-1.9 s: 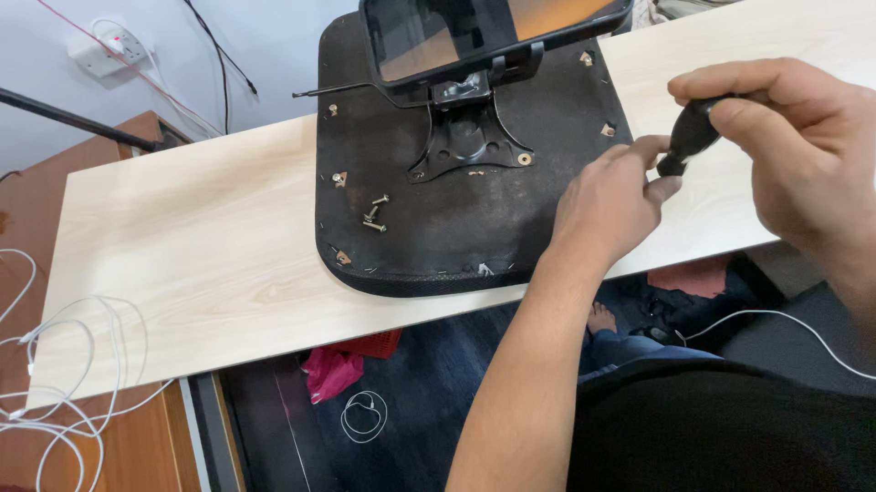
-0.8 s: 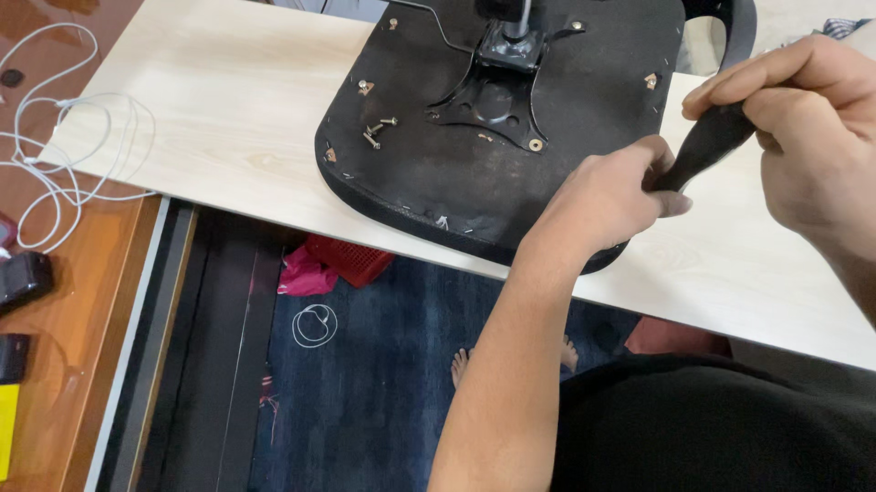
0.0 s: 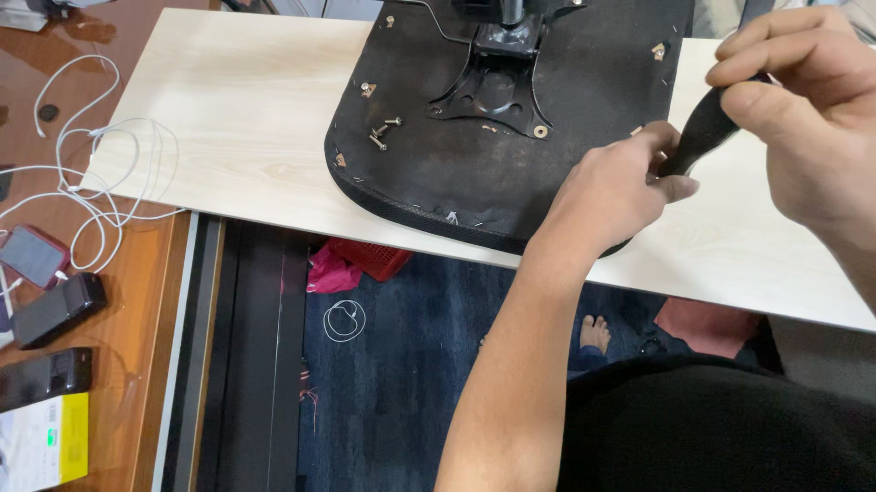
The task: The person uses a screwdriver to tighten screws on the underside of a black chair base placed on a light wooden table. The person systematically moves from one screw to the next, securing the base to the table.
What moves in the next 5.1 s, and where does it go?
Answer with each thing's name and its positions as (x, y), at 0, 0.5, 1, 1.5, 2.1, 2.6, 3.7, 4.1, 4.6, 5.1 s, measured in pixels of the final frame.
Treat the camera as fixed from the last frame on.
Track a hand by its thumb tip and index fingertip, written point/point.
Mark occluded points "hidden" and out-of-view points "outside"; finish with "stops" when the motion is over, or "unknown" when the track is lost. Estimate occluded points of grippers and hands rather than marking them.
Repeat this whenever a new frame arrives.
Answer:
black-handled screwdriver: (684, 153) (684, 135) (697, 134) (698, 145) (697, 164) (695, 167) (692, 150) (684, 151) (688, 159) (690, 152)
left hand: (697, 183)/(681, 153) (700, 171)/(685, 139) (712, 180)/(689, 147) (720, 187)/(695, 160) (708, 207)/(708, 176) (700, 199)/(703, 172) (700, 180)/(691, 152) (698, 174)/(693, 142) (709, 183)/(701, 145) (698, 179)/(698, 140)
right hand: (743, 91)/(729, 86) (723, 75)/(724, 77) (750, 63)/(741, 58) (769, 87)/(774, 50) (775, 132)/(767, 96) (797, 116)/(761, 98) (781, 128)/(772, 79) (753, 133)/(749, 93) (752, 139)/(746, 105) (771, 136)/(757, 95)

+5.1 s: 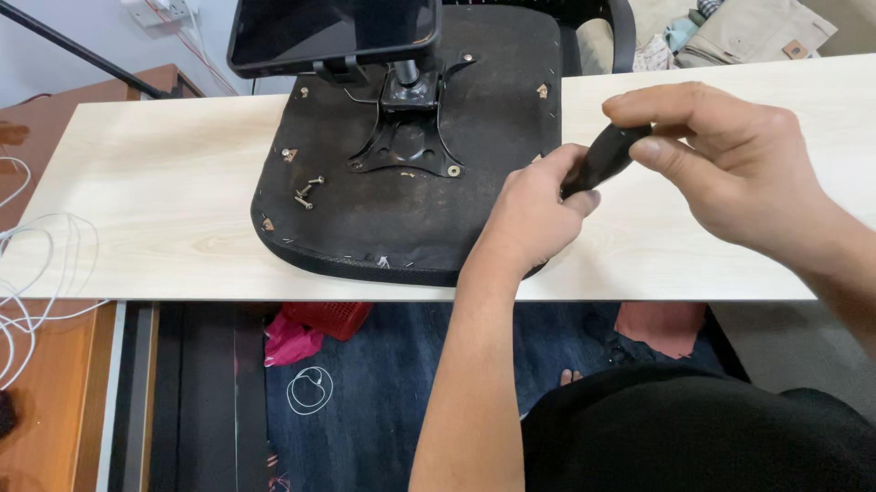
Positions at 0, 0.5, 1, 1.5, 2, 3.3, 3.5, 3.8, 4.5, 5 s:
left hand: (599, 194)/(593, 162) (597, 200)/(582, 174) (598, 194)/(584, 172) (608, 199)/(580, 179) (609, 196)/(582, 183) (596, 191)/(583, 166) (591, 191)/(578, 171) (595, 195)/(571, 176) (602, 181)/(584, 151) (603, 181)/(585, 155)
right hand: (642, 151)/(623, 119) (621, 169)/(604, 137) (629, 165)/(608, 139) (627, 164)/(610, 133) (624, 163)/(612, 137) (637, 148)/(624, 109) (635, 149)/(623, 109) (625, 155)/(610, 123) (634, 153)/(615, 115) (631, 149)/(619, 114)

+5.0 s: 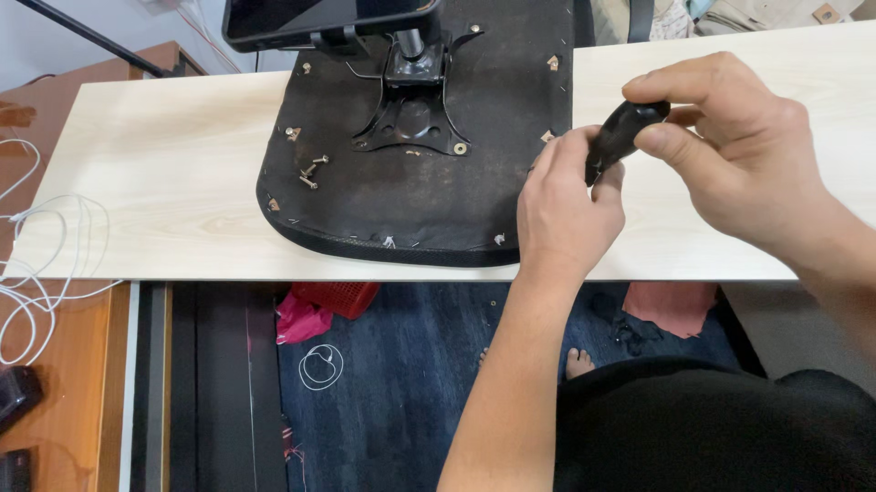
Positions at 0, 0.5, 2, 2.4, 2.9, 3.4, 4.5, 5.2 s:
black-handled screwdriver: (602, 154) (597, 154) (584, 160) (580, 156) (581, 154) (582, 152) (581, 156) (588, 152)
left hand: (616, 165)/(599, 138) (612, 167)/(595, 143) (604, 176)/(578, 158) (594, 174)/(573, 158) (596, 171)/(571, 147) (583, 177)/(577, 153) (595, 174)/(572, 154) (600, 173)/(577, 153)
right hand: (648, 131)/(636, 94) (632, 137)/(627, 93) (605, 152)/(591, 109) (614, 140)/(586, 99) (610, 144)/(590, 101) (614, 148)/(595, 96) (618, 148)/(596, 101) (617, 140)/(606, 91)

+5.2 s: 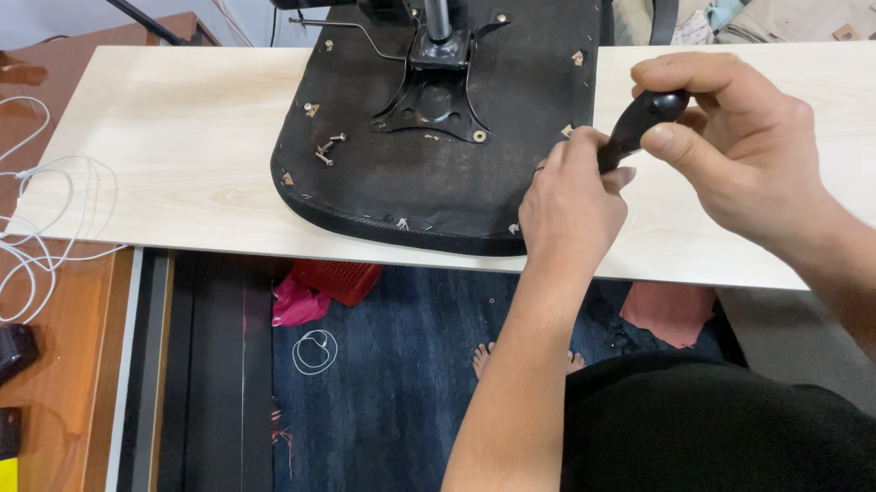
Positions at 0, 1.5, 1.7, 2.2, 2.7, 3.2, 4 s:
right hand: (650, 133)/(643, 82) (662, 119)/(646, 80) (652, 133)/(642, 94) (665, 124)/(655, 92) (667, 133)/(656, 94) (669, 131)/(654, 90) (663, 119)/(659, 83)

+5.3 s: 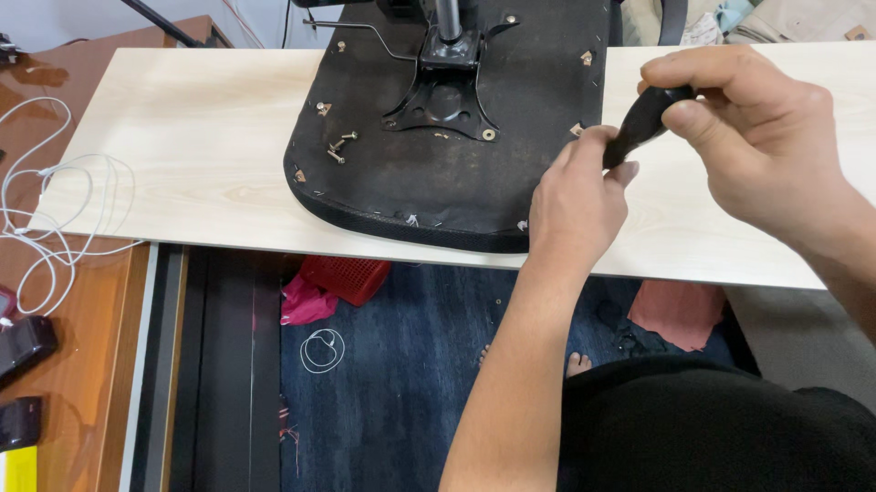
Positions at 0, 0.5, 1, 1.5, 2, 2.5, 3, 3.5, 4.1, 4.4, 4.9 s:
black-handled screwdriver: (624, 142) (631, 138) (627, 144) (636, 145) (642, 147) (641, 147) (644, 149) (640, 152) (644, 143) (648, 148) (663, 139)
left hand: (634, 162)/(611, 136) (579, 206)/(578, 188) (584, 208)/(573, 198) (599, 215)/(575, 206) (588, 212)/(580, 204) (588, 212)/(578, 208) (593, 214)/(583, 206) (595, 212)/(583, 208) (584, 214)/(580, 207) stops
right hand: (672, 112)/(655, 78) (683, 105)/(673, 64) (664, 128)/(662, 78) (649, 137)/(661, 77) (663, 128)/(669, 81) (673, 120)/(670, 82) (672, 131)/(679, 83) (671, 134)/(675, 91) (688, 118)/(677, 81) (676, 123)/(683, 75) (702, 109)/(718, 64)

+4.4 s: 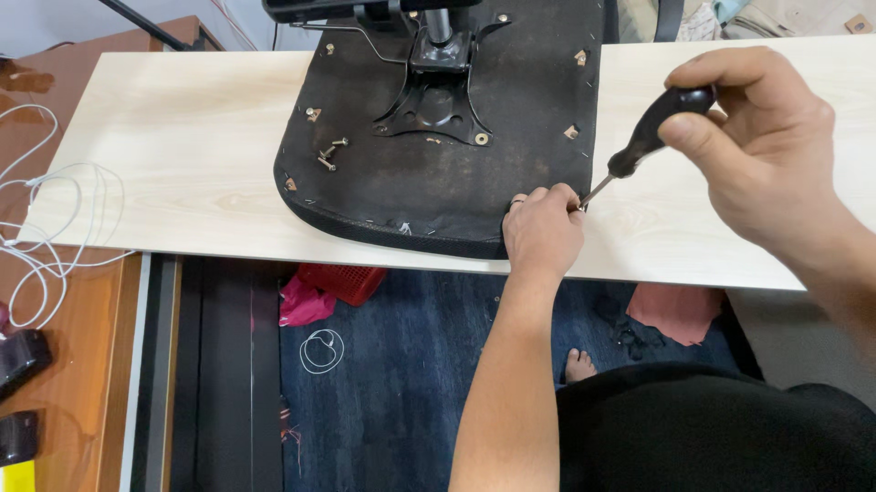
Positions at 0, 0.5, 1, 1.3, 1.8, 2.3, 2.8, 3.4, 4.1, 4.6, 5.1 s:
black-handled screwdriver: (637, 149) (652, 139) (649, 140) (688, 119) (702, 154) (677, 173) (682, 172) (701, 151) (681, 153) (675, 143) (669, 127)
black chair seat with metal mount: (439, 113) (439, 113) (439, 113) (439, 113) (439, 113) (439, 113) (439, 113) (439, 113) (439, 113) (428, 135) (414, 152)
silver screw: (580, 205) (576, 210) (574, 213) (574, 190) (519, 182) (497, 171) stops
left hand: (578, 213)/(574, 207) (577, 215)/(571, 208) (586, 216)/(573, 211) (580, 197)/(568, 193) (524, 187)/(518, 176) (549, 203)/(520, 176) (570, 224)/(524, 186) (555, 223)/(540, 204) (513, 195)/(506, 226) (503, 207)/(479, 237) (428, 248)/(422, 259)
right hand: (664, 123)/(670, 74) (690, 108)/(706, 61) (709, 92)/(710, 61) (793, 75)/(769, 64) (808, 116)/(814, 92) (764, 141)/(769, 121) (780, 145)/(777, 128) (797, 132)/(767, 122) (776, 124)/(741, 116) (765, 115)/(745, 115) (757, 94)/(739, 96)

